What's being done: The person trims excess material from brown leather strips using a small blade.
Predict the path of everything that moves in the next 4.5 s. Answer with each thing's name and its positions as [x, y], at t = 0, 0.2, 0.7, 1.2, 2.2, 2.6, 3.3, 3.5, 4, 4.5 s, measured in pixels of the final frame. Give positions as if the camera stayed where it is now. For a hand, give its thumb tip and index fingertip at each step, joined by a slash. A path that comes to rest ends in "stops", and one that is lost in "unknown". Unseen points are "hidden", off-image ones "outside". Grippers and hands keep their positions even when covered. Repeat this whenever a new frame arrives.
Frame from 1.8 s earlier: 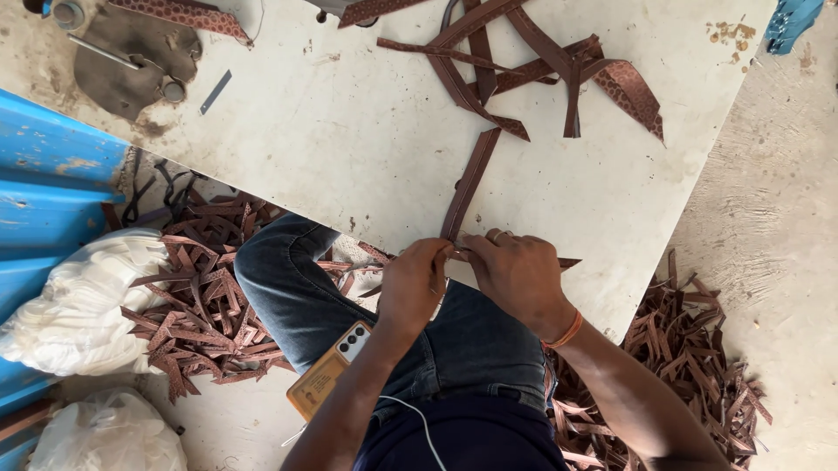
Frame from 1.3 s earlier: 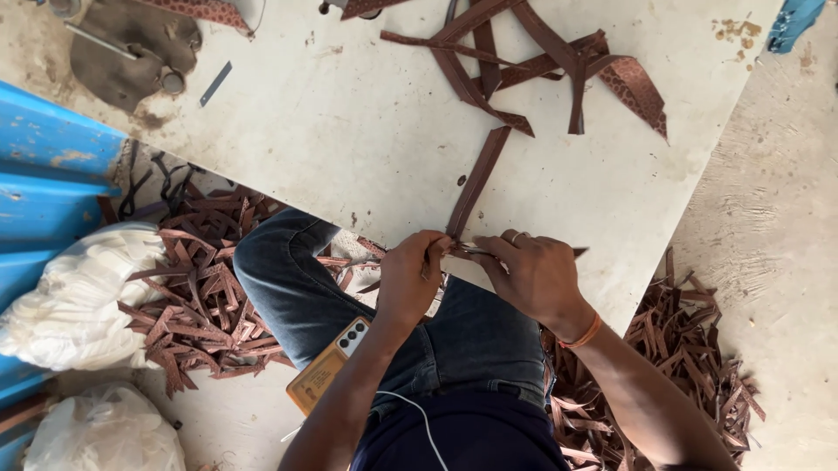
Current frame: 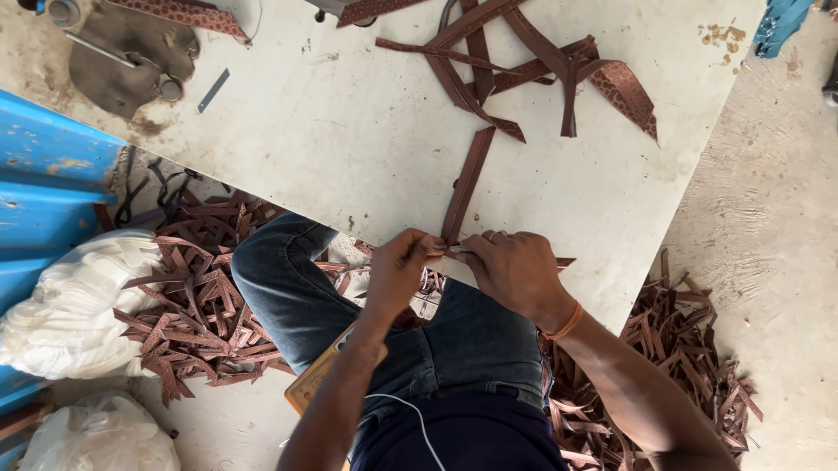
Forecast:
small metal trimming blade (snips): [457, 249] [459, 251] [459, 249] [462, 247] [453, 247] [449, 245] [438, 303] [486, 297] [476, 244] [467, 195]
brown Y-shaped leather strap: [452, 232] [451, 233] [449, 233] [448, 232] [439, 230] [439, 232] [412, 268] [459, 264] hidden hidden
brown Y-shaped leather strap: [435, 48] [435, 48] [435, 48] [435, 48] [435, 48] [435, 48] [435, 48] [435, 48] [435, 48] [406, 171]
left hand: [429, 238]/[438, 241] [432, 243]/[439, 242] [427, 245]/[423, 245] [417, 243]/[420, 244] [415, 246]/[412, 247] [418, 252]/[413, 249] [368, 290]/[378, 282] [250, 304]/[285, 297] [351, 303]/[346, 283] [380, 299]/[384, 286]
right hand: [464, 253]/[471, 250] [462, 256]/[472, 253] [458, 254]/[469, 243] [460, 254]/[469, 248] [450, 255]/[458, 246] [449, 250]/[458, 245] [446, 305]/[430, 275] [490, 295]/[468, 276] [334, 331]/[309, 307] [464, 202]/[468, 184]

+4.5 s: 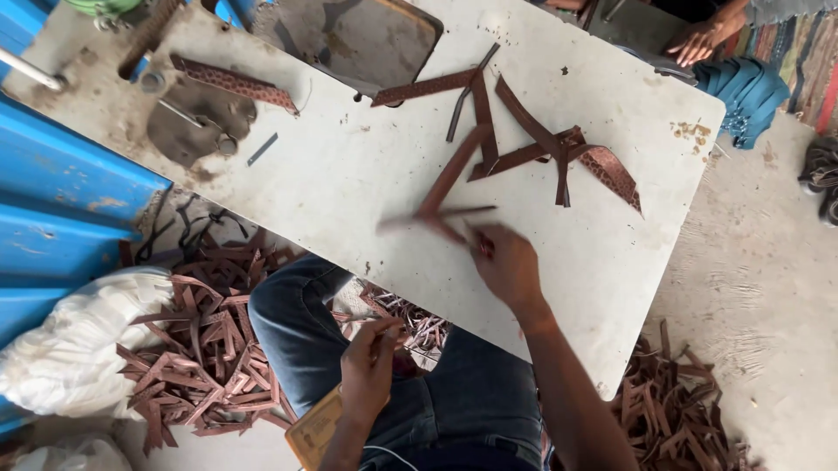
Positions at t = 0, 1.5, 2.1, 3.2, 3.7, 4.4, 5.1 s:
small metal trimming blade (snips): [477, 239] [510, 256] [483, 296] [467, 274] [466, 272] [469, 271] [482, 280]
brown Y-shaped leather strap: [429, 212] [449, 257] stops
left hand: [393, 331]/[397, 320] [447, 283]/[446, 271] [451, 284]/[448, 269] [447, 272]/[445, 271] [447, 275]/[446, 269] [445, 272]/[442, 269] [443, 270]/[442, 269]
right hand: [474, 245]/[478, 230] [507, 261]/[515, 244] [468, 299]/[463, 281] [471, 281]/[473, 266] [467, 277]/[471, 267] [467, 275]/[470, 263] [473, 283]/[475, 268]

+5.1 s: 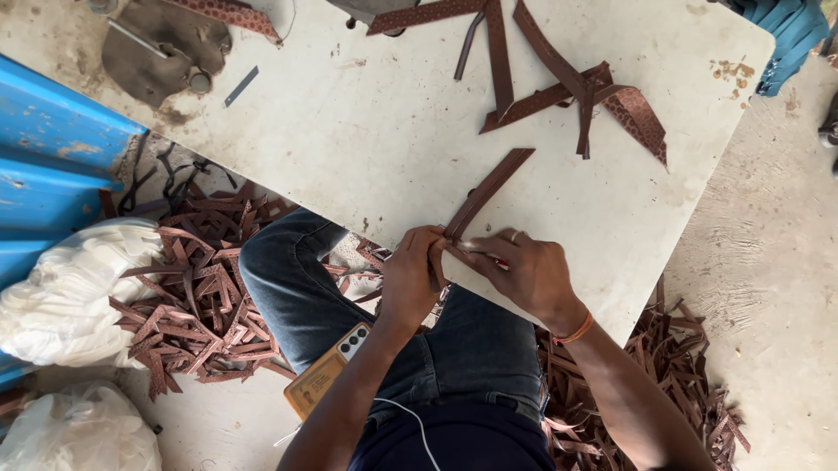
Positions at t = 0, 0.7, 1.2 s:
small metal trimming blade (snips): [482, 254] [468, 246] [463, 239]

